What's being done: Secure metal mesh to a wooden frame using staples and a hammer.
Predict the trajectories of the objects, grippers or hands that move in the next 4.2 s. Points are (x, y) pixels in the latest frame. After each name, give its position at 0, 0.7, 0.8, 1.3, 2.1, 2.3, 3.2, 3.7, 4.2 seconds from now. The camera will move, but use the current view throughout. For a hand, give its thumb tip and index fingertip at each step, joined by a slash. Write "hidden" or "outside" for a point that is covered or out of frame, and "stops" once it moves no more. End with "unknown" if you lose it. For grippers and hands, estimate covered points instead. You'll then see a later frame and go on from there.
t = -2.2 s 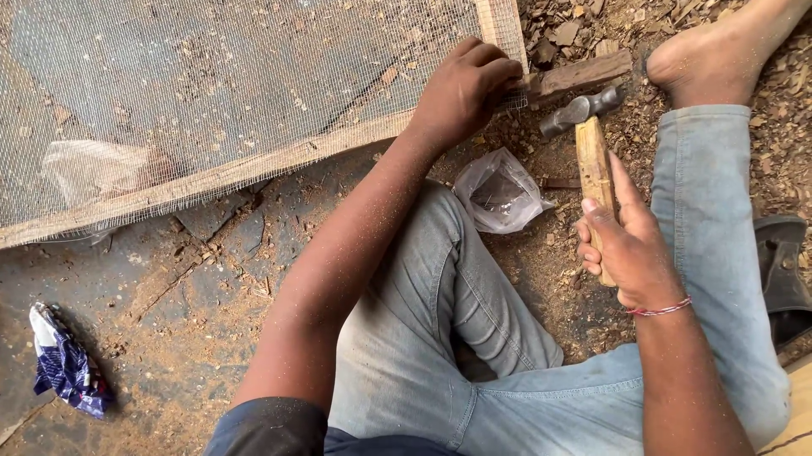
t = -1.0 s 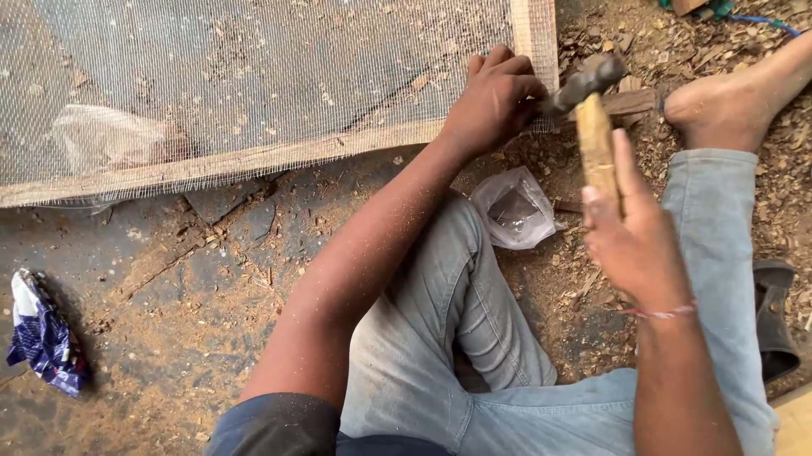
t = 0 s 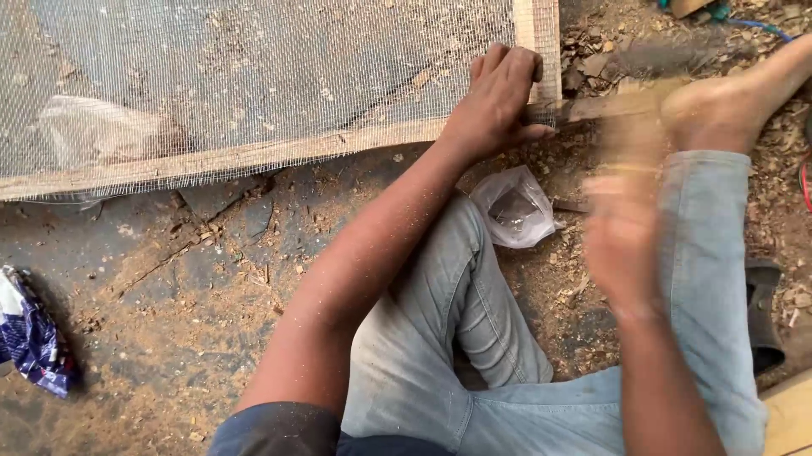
wooden-handled hammer: (631, 127) (610, 122) (699, 123) (665, 117) (603, 200) (575, 254) (582, 319) stops
wooden frame with metal mesh: (266, 76) (270, 82) (273, 79) (271, 83) (248, 75) (210, 60) (180, 116) (330, 133) outside
left hand: (548, 134)/(536, 68) (550, 136)/(541, 67) (550, 133)/(541, 64) (553, 133)/(538, 62) (551, 136)/(534, 75) (521, 138)/(486, 95) (188, 287)/(188, 266) (196, 308)/(239, 258) (163, 220)/(243, 159)
right hand: (572, 187)/(616, 135) (583, 195)/(633, 137) (624, 198)/(710, 149) (623, 189)/(676, 138) (599, 237)/(628, 189) (582, 254)/(595, 204) (601, 268)/(635, 237) (603, 337)/(623, 303) (524, 436)/(529, 354)

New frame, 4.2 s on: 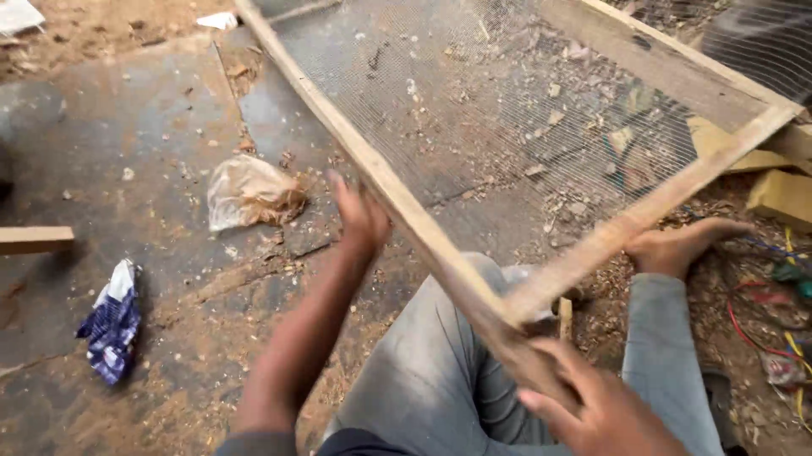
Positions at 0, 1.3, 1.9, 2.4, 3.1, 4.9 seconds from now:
wooden frame with metal mesh: (495, 108) (388, 98) (311, 121) (327, 131) (372, 119) (423, 105)
left hand: (335, 181)/(379, 182) (204, 293)/(196, 307) (376, 371)/(383, 380) (391, 402)/(361, 369) (339, 414)/(320, 397) (352, 403)/(347, 375)
right hand: (533, 400)/(542, 349) (564, 297)/(558, 301) (373, 416)/(369, 393) (480, 148)/(448, 160) (490, 162)/(456, 160) (543, 138)/(517, 135)

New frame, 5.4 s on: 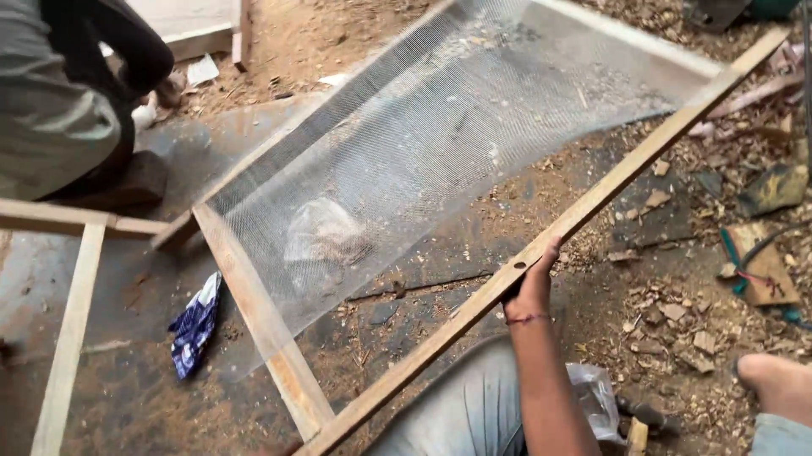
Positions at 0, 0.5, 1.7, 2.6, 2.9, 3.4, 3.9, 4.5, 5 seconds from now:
wooden frame with metal mesh: (444, 171) (495, 225) (409, 195) (442, 198) (446, 206) (458, 210) (469, 202) (434, 207) (416, 196)
right hand: (561, 245)/(535, 241) (640, 333)/(605, 305) (749, 321)/(760, 305) (680, 385)/(697, 349) (625, 424)/(605, 405) (623, 438)/(619, 431) (634, 450)/(623, 438) outside outside

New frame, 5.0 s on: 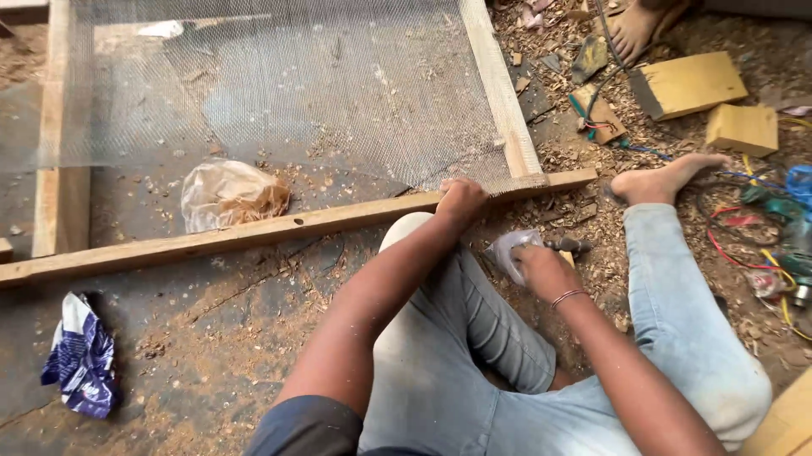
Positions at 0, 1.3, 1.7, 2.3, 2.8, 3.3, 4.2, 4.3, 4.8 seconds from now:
wooden-handled hammer: (567, 257) (567, 257) (567, 257) (564, 272) (562, 282) (558, 289) (517, 168) (525, 157) (534, 150)
wooden frame with metal mesh: (285, 101) (342, 114) (338, 114) (338, 104) (345, 108) (330, 123) (336, 127) (334, 128) (341, 133)
left hand: (468, 193)/(457, 182) (460, 192)/(452, 180) (478, 187)/(472, 180) (483, 181)/(474, 171) (487, 188)/(473, 179) (488, 194)/(474, 183) (482, 194)/(478, 184) (484, 194)/(478, 184) (486, 193)/(477, 173)
right hand: (523, 262)/(516, 254) (482, 174)/(484, 172) (486, 181)/(487, 178) (493, 181)/(490, 177) (566, 327)/(569, 286) (552, 337)/(569, 311) (526, 232)/(539, 195) (530, 223)/(546, 183) (539, 218)/(556, 179)

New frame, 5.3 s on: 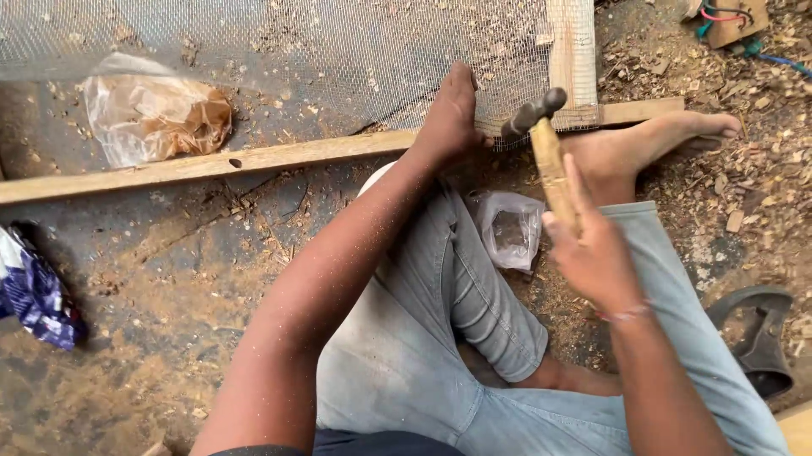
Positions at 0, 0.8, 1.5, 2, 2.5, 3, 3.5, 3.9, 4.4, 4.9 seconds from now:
wooden-handled hammer: (549, 158) (697, 75) (543, 174) (569, 192) (630, 250) (635, 247) (580, 265) (557, 271) (558, 251) (558, 251)
wooden frame with metal mesh: (279, 57) (268, 69) (273, 71) (240, 73) (245, 43) (264, 59) (264, 59) (264, 59) (232, 33) (189, 1)
left hand: (488, 137)/(475, 85) (489, 142)/(466, 71) (490, 155)/(475, 89) (446, 170)/(425, 157) (309, 171)/(285, 153) (503, 235)/(503, 230) (510, 237)/(502, 232) (510, 240)/(503, 239) (426, 94)/(429, 81) (397, 136)/(394, 124)
right hand: (545, 218)/(574, 151) (632, 170)/(709, 78) (542, 223)/(567, 167) (560, 247)/(595, 182) (607, 312)/(653, 246) (614, 309)/(654, 245) (593, 321)/(600, 274) (574, 335)/(563, 284) (518, 215)/(492, 203) (456, 112)/(442, 131)

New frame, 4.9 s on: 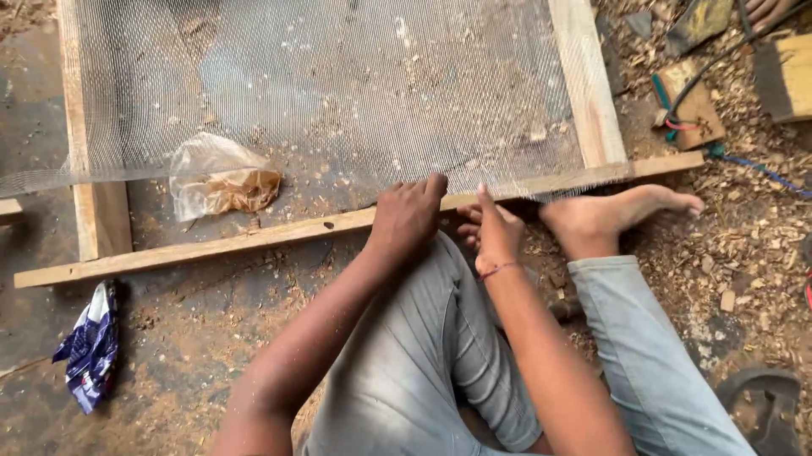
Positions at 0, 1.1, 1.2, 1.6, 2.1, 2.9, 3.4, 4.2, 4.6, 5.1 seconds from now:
wooden-handled hammer: (565, 312) (565, 312) (565, 312) (565, 312) (565, 312) (565, 312) (561, 325) (555, 345) (560, 351) (587, 370)
wooden frame with metal mesh: (336, 95) (332, 115) (335, 117) (338, 120) (351, 123) (358, 137) (361, 139) (361, 127) (355, 133) (339, 128)
left hand: (436, 199)/(436, 190) (429, 196)/(430, 185) (433, 196)/(432, 186) (462, 175)/(465, 166) (467, 174)/(467, 170) (463, 184)/(462, 182) (465, 180)/(464, 183) (468, 174)/(464, 178) (465, 178)/(459, 184) (468, 185)/(463, 181)
right hand: (484, 190)/(471, 205) (480, 172)/(471, 185) (476, 176)/(476, 190) (468, 183)/(469, 194) (472, 185)/(474, 196) (473, 187)/(469, 197) (483, 192)/(473, 198) (529, 358)/(565, 347) (545, 361)/(573, 349) (572, 351)/(576, 333)

